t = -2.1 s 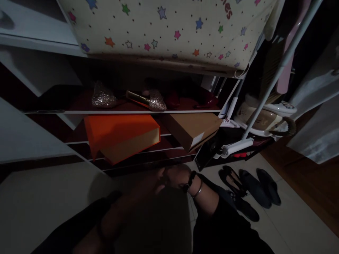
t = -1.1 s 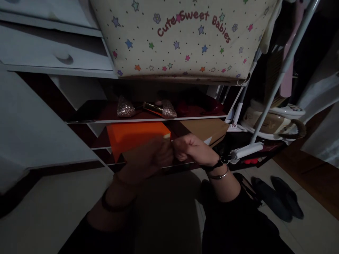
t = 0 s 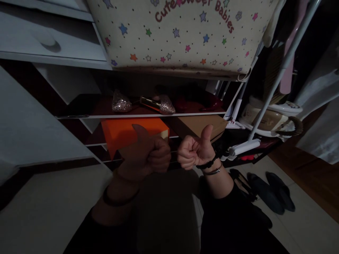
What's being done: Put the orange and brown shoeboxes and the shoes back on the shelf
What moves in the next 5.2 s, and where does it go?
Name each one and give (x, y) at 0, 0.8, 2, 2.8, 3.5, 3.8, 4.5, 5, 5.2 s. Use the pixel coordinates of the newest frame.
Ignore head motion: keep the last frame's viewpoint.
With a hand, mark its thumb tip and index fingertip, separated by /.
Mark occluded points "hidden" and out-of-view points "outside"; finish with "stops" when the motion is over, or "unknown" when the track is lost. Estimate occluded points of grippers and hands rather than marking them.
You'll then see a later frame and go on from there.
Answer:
brown cardboard shoebox: (200, 126) (200, 126) (198, 127) (198, 131) (205, 148) (222, 162) (199, 146) (194, 139) (192, 137)
left hand: (138, 121)/(150, 155) (140, 121)/(152, 156) (172, 158)/(165, 165) (178, 143)/(185, 144) (146, 146)/(155, 144) (138, 149)/(146, 146) (137, 153)/(146, 151) (167, 151)/(169, 144) (179, 153)/(170, 138)
right hand: (209, 121)/(197, 154) (215, 121)/(199, 154) (200, 140)/(199, 138) (200, 154)/(201, 132) (203, 184)/(199, 180) (224, 205)/(267, 187) (229, 157)/(221, 156) (213, 147)/(206, 150) unknown

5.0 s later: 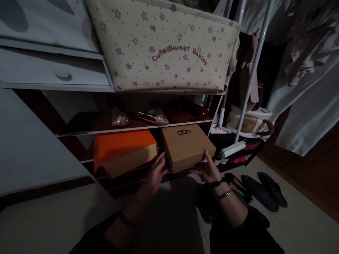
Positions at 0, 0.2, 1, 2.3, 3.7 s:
brown cardboard shoebox: (187, 146) (185, 143) (187, 137) stops
left hand: (163, 159)/(165, 153) (175, 159)/(166, 146) (173, 142)/(167, 135) (173, 141)/(166, 134) unknown

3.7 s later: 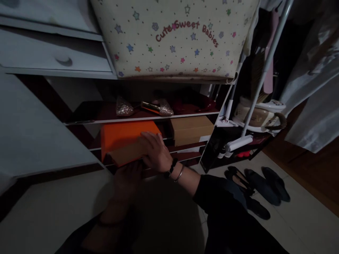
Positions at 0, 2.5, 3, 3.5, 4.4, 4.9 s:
orange shoebox: (130, 142) (131, 141) (127, 156) (123, 179) (145, 152) (142, 144)
right hand: (144, 153)/(137, 138) (154, 155)/(142, 144) (138, 178)/(121, 172) (159, 227)/(190, 166) unknown

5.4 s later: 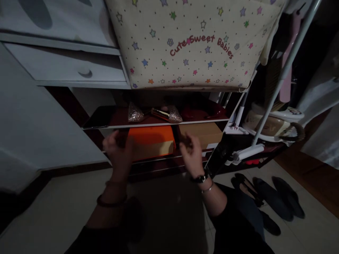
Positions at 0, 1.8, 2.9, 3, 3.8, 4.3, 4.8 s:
glittery high-heeled shoe: (136, 114) (142, 107) hidden hidden (147, 107) stops
glittery high-heeled shoe: (169, 114) (161, 108) (163, 108) stops
dark red shoe: (191, 112) (191, 112) (191, 112) (191, 112) (193, 112) (185, 105) (185, 106)
dark red shoe: (214, 110) (214, 110) (214, 110) (214, 110) (216, 109) (203, 104) (199, 105)
right hand: (181, 144)/(184, 135) (153, 120)/(160, 103) (156, 121)/(168, 103) (159, 122)/(171, 103) (213, 110)/(218, 107) (197, 108)/(204, 97) (192, 113)/(198, 101)

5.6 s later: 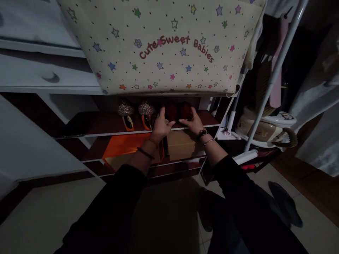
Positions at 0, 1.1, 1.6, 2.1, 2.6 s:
left hand: (174, 122)/(165, 106) (169, 156)/(170, 145) (164, 155)/(159, 137) (156, 181)/(132, 131) (146, 209)/(117, 153)
right hand: (178, 120)/(185, 107) (180, 143)/(184, 134) (170, 154)/(174, 139) (164, 168)/(180, 126) (166, 192)/(176, 134)

